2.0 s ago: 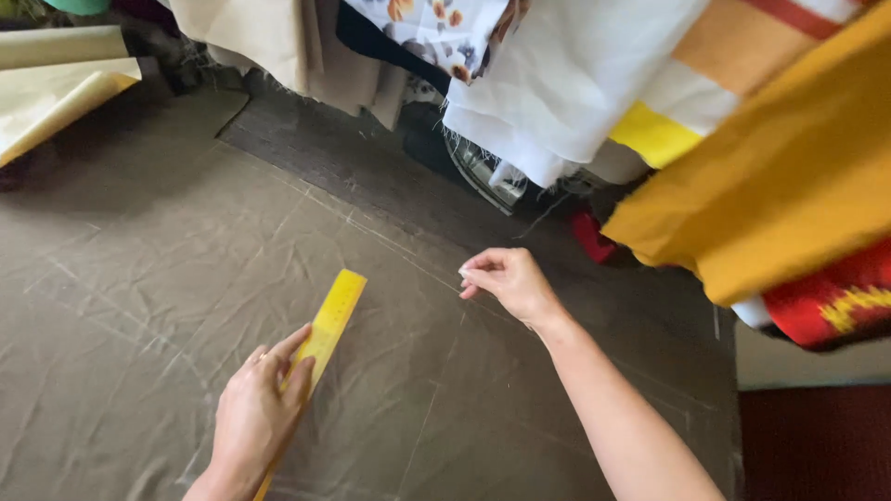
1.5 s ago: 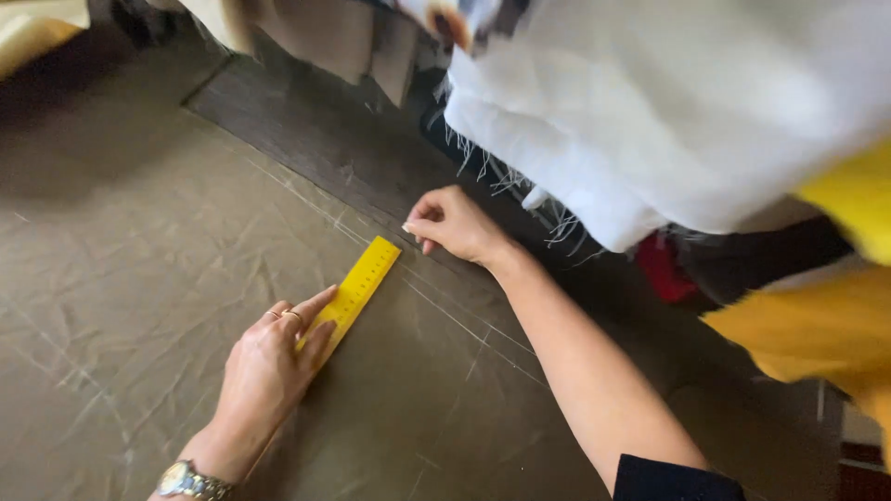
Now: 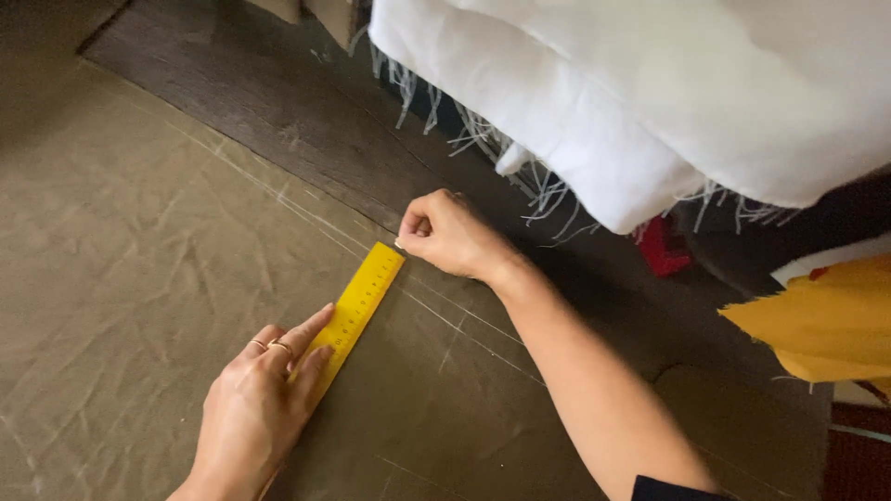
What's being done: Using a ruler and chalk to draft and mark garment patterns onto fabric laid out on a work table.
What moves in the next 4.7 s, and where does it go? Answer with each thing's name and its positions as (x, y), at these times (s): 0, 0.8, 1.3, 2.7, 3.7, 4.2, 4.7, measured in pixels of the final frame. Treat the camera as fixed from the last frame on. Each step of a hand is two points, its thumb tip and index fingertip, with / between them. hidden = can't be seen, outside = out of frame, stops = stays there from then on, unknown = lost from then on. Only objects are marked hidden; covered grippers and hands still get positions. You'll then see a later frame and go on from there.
long yellow ruler: (320, 355) (323, 355) (376, 374) (410, 392) (293, 456) outside outside
small white tailor's chalk: (400, 242) (396, 244) (442, 273) (472, 288) (652, 444) outside outside
left hand: (320, 354)/(329, 312) (325, 350)/(330, 311) (366, 380)/(372, 337) (400, 399)/(403, 352) (265, 489)/(268, 428) outside outside
right hand: (406, 236)/(409, 246) (401, 237)/(403, 249) (446, 267)/(453, 278) (473, 287)/(480, 294) (650, 446)/(661, 462) outside outside

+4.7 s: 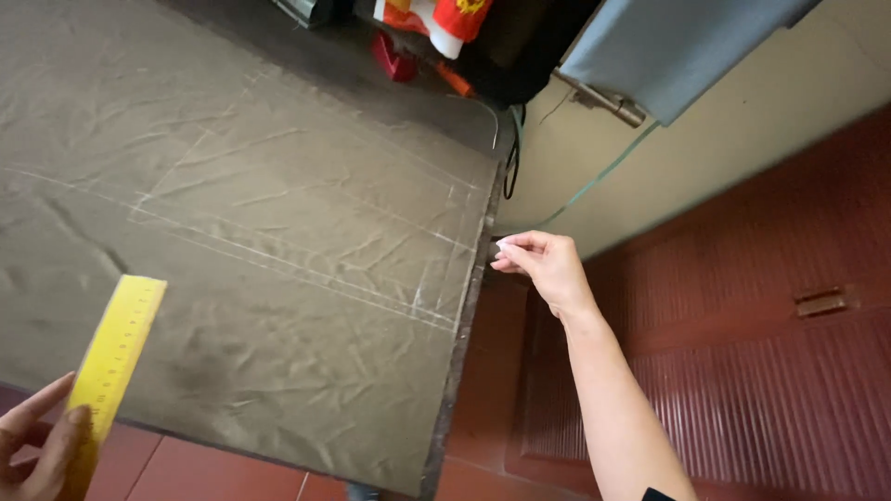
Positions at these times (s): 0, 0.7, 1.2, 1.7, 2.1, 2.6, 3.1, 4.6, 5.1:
long yellow ruler: (102, 397) (318, 243) (363, 295) (386, 335) (386, 330) (384, 327) (385, 327) (275, 201) (270, 198)
small white tailor's chalk: (501, 246) (509, 91) (451, 153) (420, 211) (418, 207) (416, 207) (412, 209) hidden hidden
left hand: (87, 403)/(81, 365) (368, 139)/(356, 145) (400, 208)/(388, 207) (414, 256)/(405, 252) (409, 253)/(402, 249) (408, 250)/(401, 248) (406, 248)/(401, 254) (229, 146)/(193, 130) (227, 145)/(192, 129)
right hand: (505, 248)/(502, 247) (509, 92)/(512, 96) (451, 153)/(456, 154) (421, 210)/(421, 210) (420, 207)/(419, 207) stops

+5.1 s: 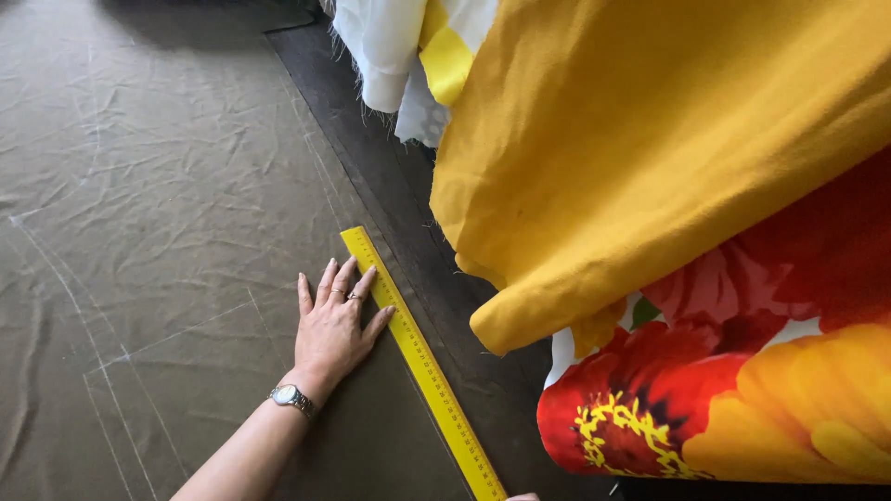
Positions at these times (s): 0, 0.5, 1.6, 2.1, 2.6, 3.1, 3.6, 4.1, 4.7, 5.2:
long yellow ruler: (425, 369) (425, 373) (375, 328) (379, 321) (376, 311) (423, 363) stops
small white tailor's chalk: hidden outside (542, 464) (556, 440) (547, 428) (450, 338) (358, 209) (355, 212) (354, 214) (372, 250)
left hand: (393, 311)/(377, 270) (401, 313)/(382, 272) (371, 272)/(351, 234) (361, 265)/(330, 215) (366, 256)/(323, 207) (400, 328)/(364, 250) (383, 312)/(342, 231) (383, 310)/(344, 229) (382, 309)/(345, 231) (392, 321)/(359, 249)

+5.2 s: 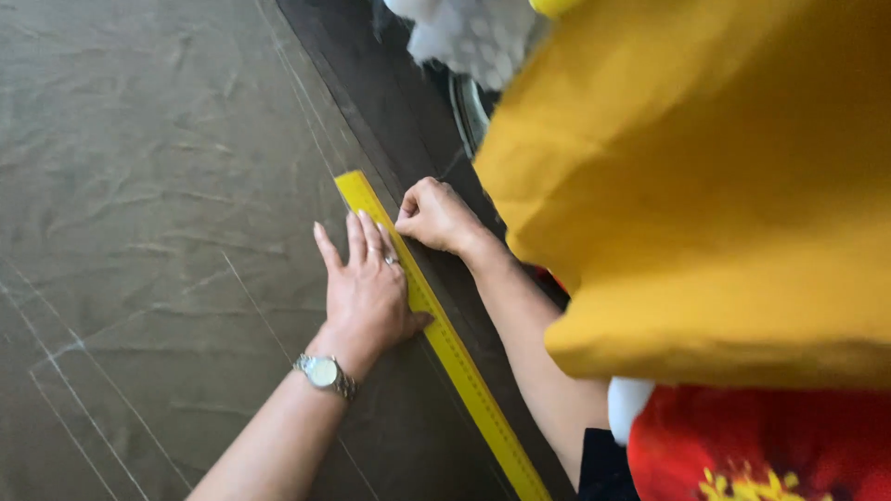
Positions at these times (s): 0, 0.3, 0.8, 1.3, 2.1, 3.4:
small white tailor's chalk: (397, 228) (448, 302) (534, 427) (544, 455) outside outside
left hand: (430, 323)/(384, 231) (451, 338)/(397, 243) (517, 479)/(517, 467) outside outside outside
right hand: (403, 218)/(401, 226) (477, 349)/(482, 354) (536, 427)/(535, 421) (547, 457)/(546, 455) outside outside

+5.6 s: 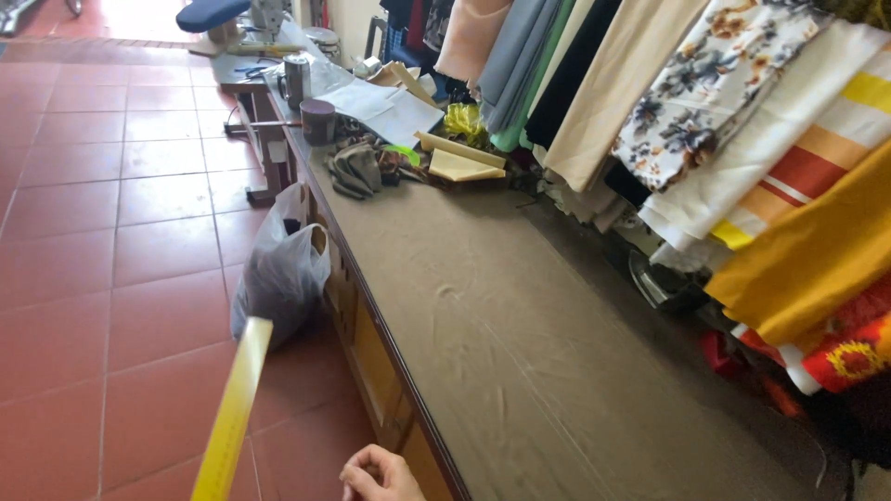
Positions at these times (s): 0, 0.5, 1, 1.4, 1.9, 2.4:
long yellow ruler: hidden hidden (315, 161) (376, 134) (389, 126) (389, 126)
small white tailor's chalk: hidden hidden hidden (377, 141) (340, 95) hidden
right hand: (341, 472)/(348, 482) (333, 299)/(334, 307) unknown

